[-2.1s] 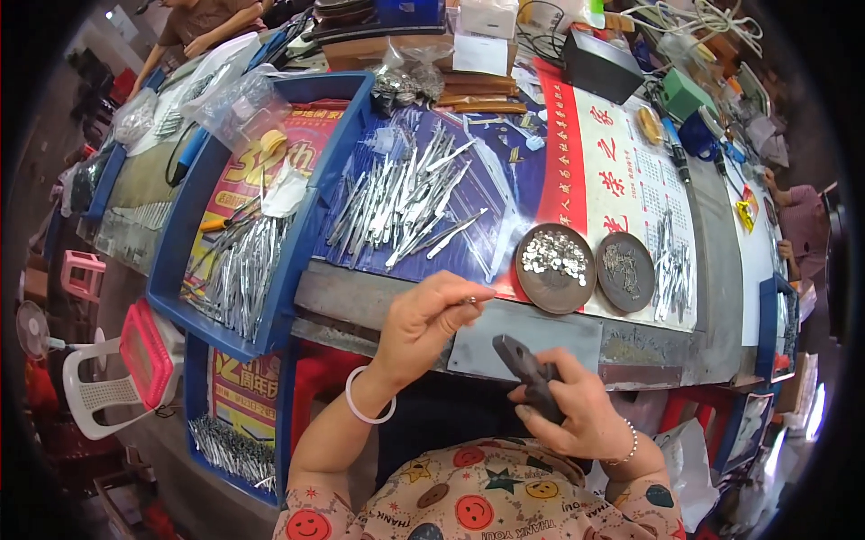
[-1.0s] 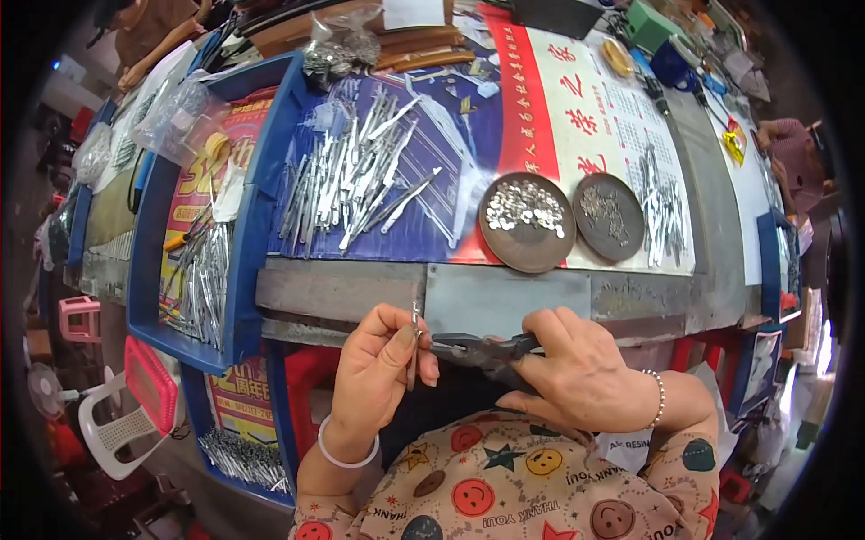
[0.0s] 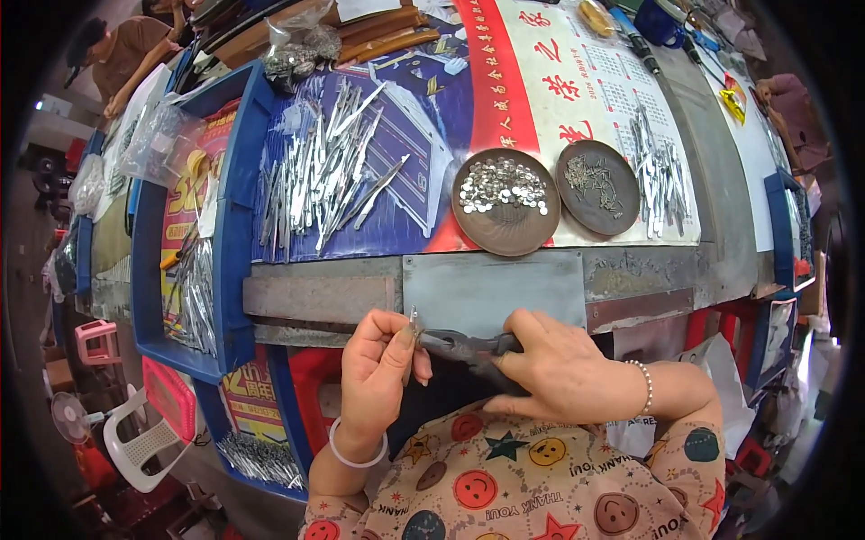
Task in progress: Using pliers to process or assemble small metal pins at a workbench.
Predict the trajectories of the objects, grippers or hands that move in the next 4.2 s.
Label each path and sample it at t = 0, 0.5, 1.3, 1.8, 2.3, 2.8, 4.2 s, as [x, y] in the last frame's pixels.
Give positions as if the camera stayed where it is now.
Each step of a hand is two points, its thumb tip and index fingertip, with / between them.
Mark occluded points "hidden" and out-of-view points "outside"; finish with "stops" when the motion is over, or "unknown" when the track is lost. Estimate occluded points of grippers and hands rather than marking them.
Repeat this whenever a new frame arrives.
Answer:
black pliers: [476, 351] [474, 353] [472, 356] [471, 372] [495, 372] [448, 400] [459, 409]
slim silver metal pin: [412, 332] [410, 340] [409, 336] [416, 335] [387, 371] hidden hidden
left hand: [406, 331]/[411, 333] [403, 340]/[411, 342] [401, 339]/[407, 343] [407, 341]/[411, 341] [381, 390]/[382, 368] [287, 475]/[286, 473] [298, 492]/[291, 478]
right hand: [497, 418]/[505, 374] [501, 399]/[513, 368] [503, 398]/[518, 376] [502, 419]/[501, 399] [518, 417]/[502, 400] [474, 433]/[467, 418] [483, 437]/[492, 418]

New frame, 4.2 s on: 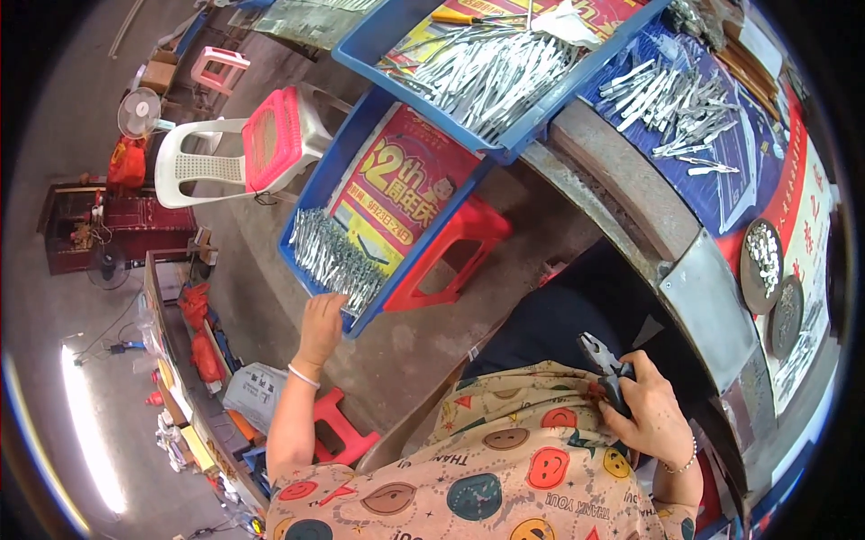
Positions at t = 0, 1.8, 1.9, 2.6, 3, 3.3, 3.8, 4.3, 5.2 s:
black pliers: [608, 371] [603, 377] [607, 376] [640, 380] [665, 375] [707, 333] [751, 331] [694, 333] [674, 346]
slim silver metal pin: hidden hidden hidden [715, 161] [723, 186] [706, 241] [699, 257] [687, 265] [682, 284]
right hand: [607, 410]/[622, 400] [599, 418]/[611, 409] [600, 417]/[610, 408] [631, 419]/[634, 406] [651, 411]/[659, 404] [688, 369]/[701, 366] [721, 355]/[744, 336] [682, 385]/[704, 373] [660, 409]/[671, 387]

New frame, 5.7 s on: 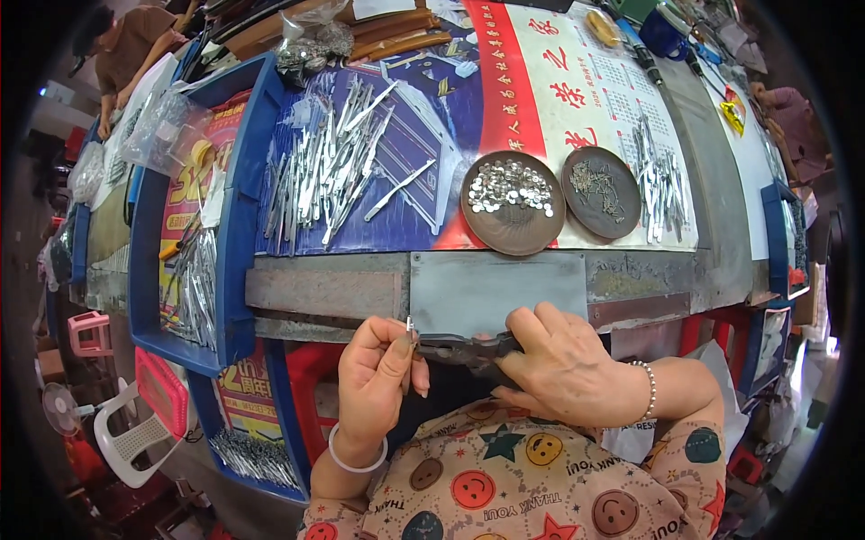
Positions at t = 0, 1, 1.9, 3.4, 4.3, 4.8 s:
black pliers: [473, 351] [473, 352] [469, 378] [501, 403] [507, 370] [472, 351]
slim silver metal pin: [400, 189] [400, 189] [400, 189] [414, 181] [413, 164] [369, 291]
left hand: [403, 337]/[409, 343] [389, 331]/[396, 337] [400, 341]/[402, 344] [417, 218]/[414, 195] [405, 179]/[408, 158] [352, 300]/[354, 287]
right hand: [510, 394]/[517, 369] [503, 396]/[516, 371] [499, 441]/[487, 422] [514, 439]/[525, 422] [514, 414]/[513, 401] [476, 395]/[495, 383]

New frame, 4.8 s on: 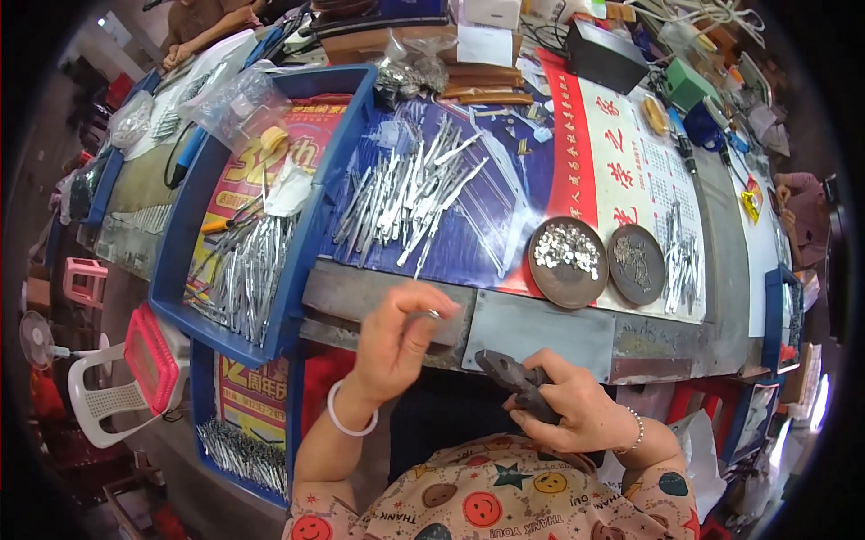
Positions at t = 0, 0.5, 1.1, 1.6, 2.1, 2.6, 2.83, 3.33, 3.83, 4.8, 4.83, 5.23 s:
black pliers: [518, 382] [493, 335] [515, 376] [522, 380] [520, 374] [511, 380] [512, 393] [506, 381] [530, 407] [489, 434] [496, 430] [535, 425]
slim silver metal pin: [435, 315] [442, 329] [450, 345] [484, 360] [478, 351] [475, 353] [470, 353] [469, 355] [448, 373] hidden hidden hidden
left hand: [434, 318]/[437, 307] [454, 332]/[455, 322] [437, 350]/[446, 344] [473, 362]/[478, 363] [467, 349]/[471, 354] [464, 351]/[464, 358] [457, 356]/[458, 362] [459, 357]/[459, 363] [433, 382]/[433, 379] [319, 384]/[322, 375] [354, 357]/[360, 346] [462, 144]/[450, 127]
right hand: [517, 421]/[532, 412] [530, 393]/[544, 377] [536, 422]/[555, 399] [547, 424]/[548, 384] [557, 396]/[559, 386] [547, 410]/[557, 401] [533, 448]/[545, 427] [537, 411]/[551, 403] [545, 461]/[532, 448] [513, 469]/[516, 448] [516, 468]/[520, 447] [544, 459]/[544, 445]

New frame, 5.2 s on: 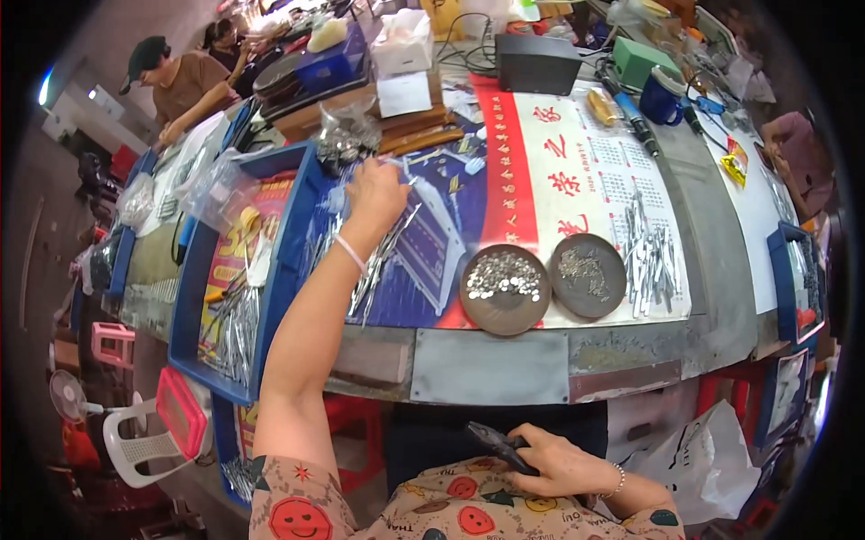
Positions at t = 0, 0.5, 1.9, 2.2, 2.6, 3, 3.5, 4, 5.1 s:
black pliers: [503, 448] [499, 426] [462, 414] [470, 415] [468, 430] [467, 417] [464, 418] [466, 427] [439, 454]
slim silver metal pin: [397, 186] hidden [403, 398] [415, 400] [422, 397] [414, 400] [411, 401] [417, 401] hidden
left hand: [405, 193]/[394, 179] [373, 275]/[370, 269] [390, 391]/[401, 391] [406, 396]/[412, 397] [415, 396]/[416, 399] [408, 395]/[413, 400] [404, 399]/[409, 403] [409, 401]/[410, 403] [285, 506]/[282, 504]
right hand: [512, 480]/[517, 467] [503, 458]/[512, 447] [485, 452]/[495, 429] [497, 447]/[506, 429] [486, 476]/[494, 463] [490, 457]/[501, 432] [499, 445]/[509, 439] [491, 462]/[499, 450] [455, 484]/[455, 473]

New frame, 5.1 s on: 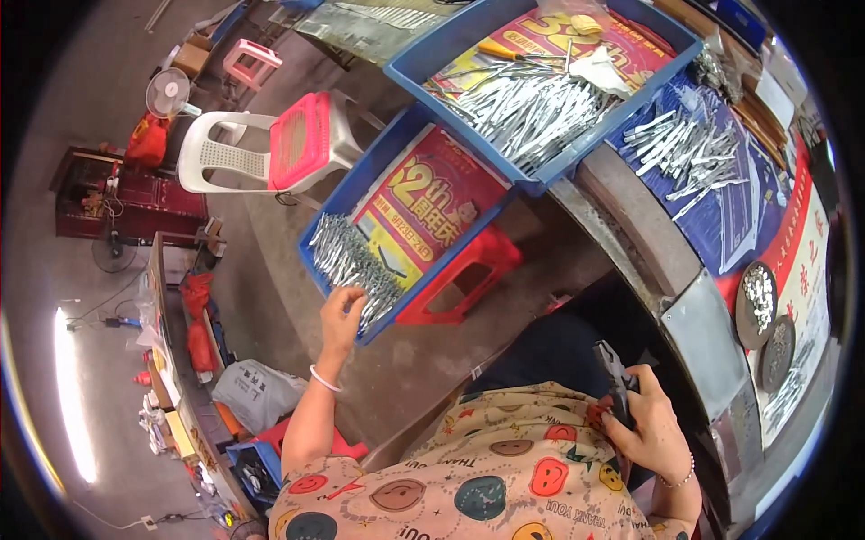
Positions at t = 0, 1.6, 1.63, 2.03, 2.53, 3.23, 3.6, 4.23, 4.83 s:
black pliers: [619, 382] [624, 400] [624, 400] [628, 402] [665, 393] [727, 345] [740, 374] [690, 384] [722, 314]
slim silver metal pin: hidden [726, 138] [726, 138] [772, 189] [714, 273] [705, 291] [697, 292] [671, 317] hidden
left hand: [363, 299]/[361, 295] [726, 171]/[726, 169] [728, 172]/[727, 170] [778, 174]/[775, 180] [710, 270]/[716, 265] [702, 290]/[707, 284] [699, 287]/[699, 284] [670, 309]/[670, 317] [701, 288]/[698, 283]
right hand: [609, 421]/[612, 410] [613, 435]/[620, 425] [612, 435]/[619, 425] [618, 434]/[626, 425] [647, 420]/[657, 415] [706, 373]/[729, 359] [715, 378]/[740, 367] [674, 425]/[696, 413] [714, 363]/[735, 361]

